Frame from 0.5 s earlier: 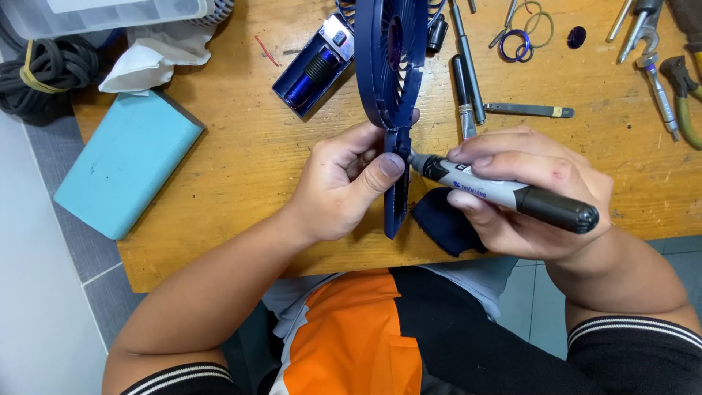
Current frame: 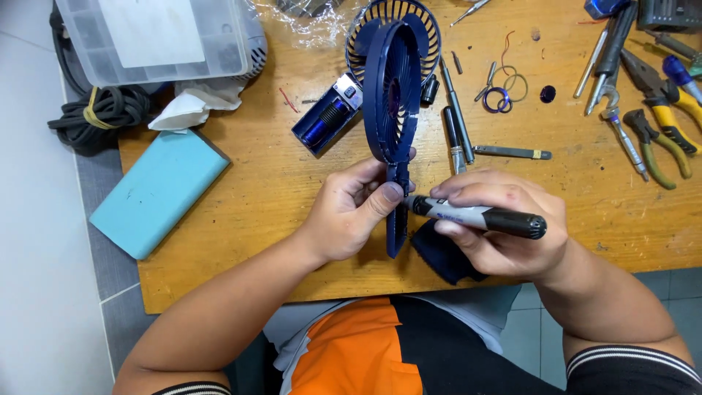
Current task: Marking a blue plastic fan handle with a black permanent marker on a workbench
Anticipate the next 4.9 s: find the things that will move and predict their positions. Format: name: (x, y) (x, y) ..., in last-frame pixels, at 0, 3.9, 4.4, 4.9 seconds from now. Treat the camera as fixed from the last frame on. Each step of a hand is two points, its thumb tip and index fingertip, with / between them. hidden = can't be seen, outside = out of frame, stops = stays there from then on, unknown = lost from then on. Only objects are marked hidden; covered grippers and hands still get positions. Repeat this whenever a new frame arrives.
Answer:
blue plastic fan housing half with grille and handle: (395, 129) (381, 124) stops
left hand: (400, 190)/(411, 156) (389, 177)/(402, 156) stops

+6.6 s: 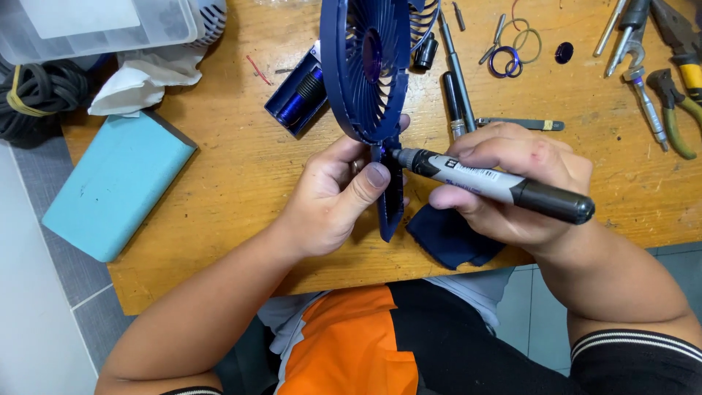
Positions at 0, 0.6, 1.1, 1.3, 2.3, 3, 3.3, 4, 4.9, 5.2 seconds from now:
blue plastic fan housing half with grille and handle: (374, 101) (388, 105) (389, 107) (392, 109) (379, 106) (366, 107) (357, 106) (368, 108) (363, 100) (363, 103)
black and grey permanent marker: (491, 183) (493, 187) (495, 189) (503, 183) (492, 195) (500, 188) (494, 196) (516, 195) (478, 215) (484, 216)
left hand: (385, 171)/(401, 121) (378, 161)/(417, 140) (386, 170)/(414, 137) (388, 170)/(412, 138) (390, 169)/(404, 127) (389, 173)/(400, 124) (386, 173)/(394, 120) (388, 178)/(400, 128) (361, 152)/(393, 125) (366, 157)/(393, 127)
right hand: (433, 205)/(470, 157) (433, 203)/(466, 162) (433, 203)/(464, 165) (436, 196)/(470, 157) (433, 207)/(459, 169) (440, 196)/(471, 160) (436, 205)/(464, 167) (457, 204)/(500, 160) (439, 216)/(448, 188) (442, 219)/(451, 190)

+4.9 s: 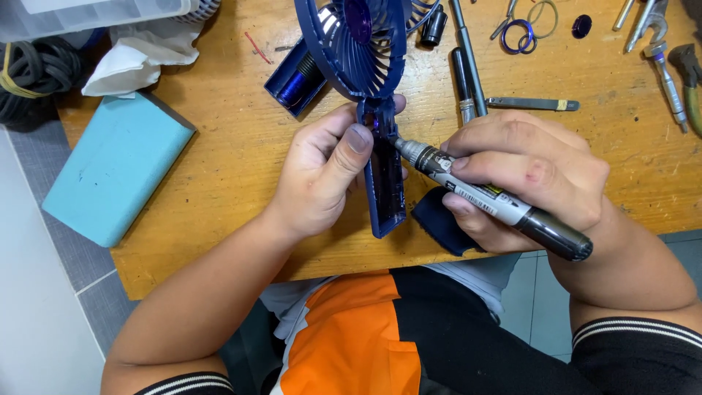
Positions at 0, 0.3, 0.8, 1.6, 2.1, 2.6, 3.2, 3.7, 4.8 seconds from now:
blue plastic fan housing half with grille and handle: (366, 75) (367, 77) (370, 83) (398, 94) (394, 93) (385, 88) (373, 88) (355, 83) (375, 82)
black and grey permanent marker: (489, 196) (495, 198) (498, 188) (528, 166) (514, 178) (509, 178) (499, 180) (466, 187) (506, 177)
left hand: (365, 131)/(399, 102) (370, 135)/(399, 104) (385, 152)/(403, 105) (399, 167)/(419, 120) (394, 161)/(416, 120) (390, 155)/(414, 116) (388, 155)/(419, 122) (378, 150)/(410, 106) (375, 153)/(413, 124)
right hand: (447, 198)/(457, 168) (450, 201)/(460, 170) (449, 192)/(464, 158) (463, 160)/(486, 135) (450, 180)/(473, 144) (446, 184)/(468, 144) (444, 183)/(478, 143) (425, 186)/(451, 160) (449, 186)/(467, 142)

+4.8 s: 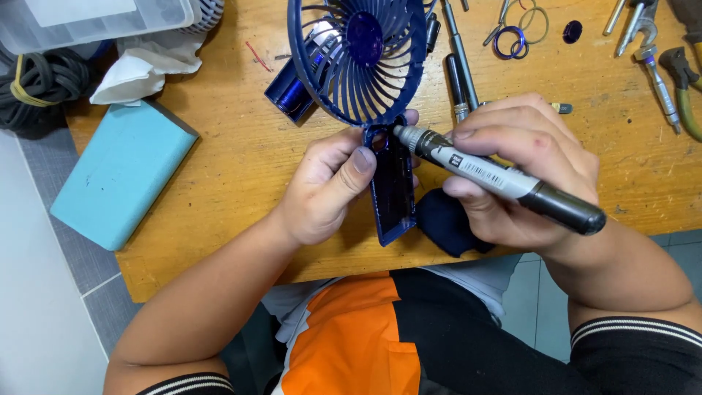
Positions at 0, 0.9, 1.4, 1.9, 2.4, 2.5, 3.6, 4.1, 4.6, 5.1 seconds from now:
blue plastic fan housing half with grille and handle: (371, 88) (397, 92) (396, 93) (396, 92) (397, 93) (397, 93) (412, 111) (412, 108) (410, 106) (409, 113)
black and grey permanent marker: (496, 178) (486, 181) (488, 182) (484, 182) (487, 178) (488, 178) (472, 202) (470, 212) (493, 181) (479, 191)
left hand: (371, 156)/(408, 128) (372, 141)/(402, 162) (372, 142)/(400, 160) (370, 140)/(403, 158) (370, 137)/(403, 160) (373, 140)/(404, 168) (377, 136)/(406, 175) (380, 137)/(409, 166) (383, 145)/(406, 177) (371, 139)/(412, 174)
right hand: (442, 187)/(459, 144) (430, 182)/(449, 144) (434, 186)/(452, 143) (429, 184)/(447, 145) (434, 182)/(448, 145) (436, 184)/(449, 145) (437, 196)/(434, 176) (445, 204)/(427, 198) (445, 181)/(457, 151) (432, 196)/(455, 156)

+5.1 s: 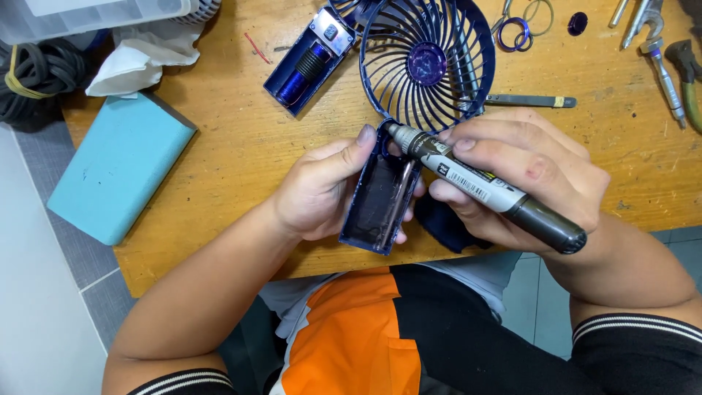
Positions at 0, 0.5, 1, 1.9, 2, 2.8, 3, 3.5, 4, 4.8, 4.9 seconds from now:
blue plastic fan housing half with grille and handle: (411, 106) (419, 103) (416, 101) (422, 110) (424, 112) (409, 99) (409, 99) (418, 109) (418, 108) (424, 117) (424, 116)
black and grey permanent marker: (483, 185) (494, 187) (479, 193) (487, 189) (494, 183) (468, 190) (477, 188) (482, 190) (466, 206) (468, 216) (464, 218)
right hand: (434, 190)/(458, 150) (438, 194)/(472, 155) (426, 199)/(459, 165) (442, 183)/(452, 168) (446, 182)/(459, 162) (434, 186)/(446, 163) (440, 187)/(454, 157) (438, 191)/(449, 164) (428, 207)/(434, 182) (433, 216)/(434, 200) (429, 217)/(432, 202)

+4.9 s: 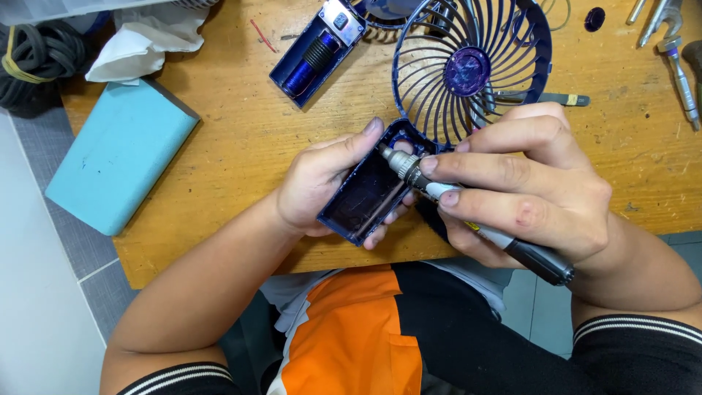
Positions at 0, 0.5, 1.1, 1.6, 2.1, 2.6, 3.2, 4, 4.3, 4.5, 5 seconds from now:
blue plastic fan housing half with grille and handle: (435, 110) (436, 110) (432, 106) (430, 106) (430, 103) stops
black and grey permanent marker: (477, 216) (474, 216) (452, 227) (440, 227) (446, 225) (441, 227) (432, 236) (448, 221) (454, 215) (461, 210) (448, 229)
left hand: (377, 123)/(415, 159) (379, 125)/(417, 164) (375, 120)/(428, 158) (376, 117)/(427, 161) (375, 116)/(431, 155) (373, 114)/(427, 153) (373, 113)/(444, 140) (373, 113)/(423, 149) (372, 114)/(414, 147) (372, 114)/(415, 146) (374, 115)/(426, 151)
right hand: (440, 214)/(444, 200) (435, 216)/(446, 205) (422, 218)/(431, 209) (414, 221)/(422, 211) (415, 221)/(426, 205) (413, 223)/(425, 208) (402, 232)/(417, 220) (419, 216)/(432, 197) (422, 209)/(434, 193) (427, 208)/(444, 186) (416, 222)/(427, 209)

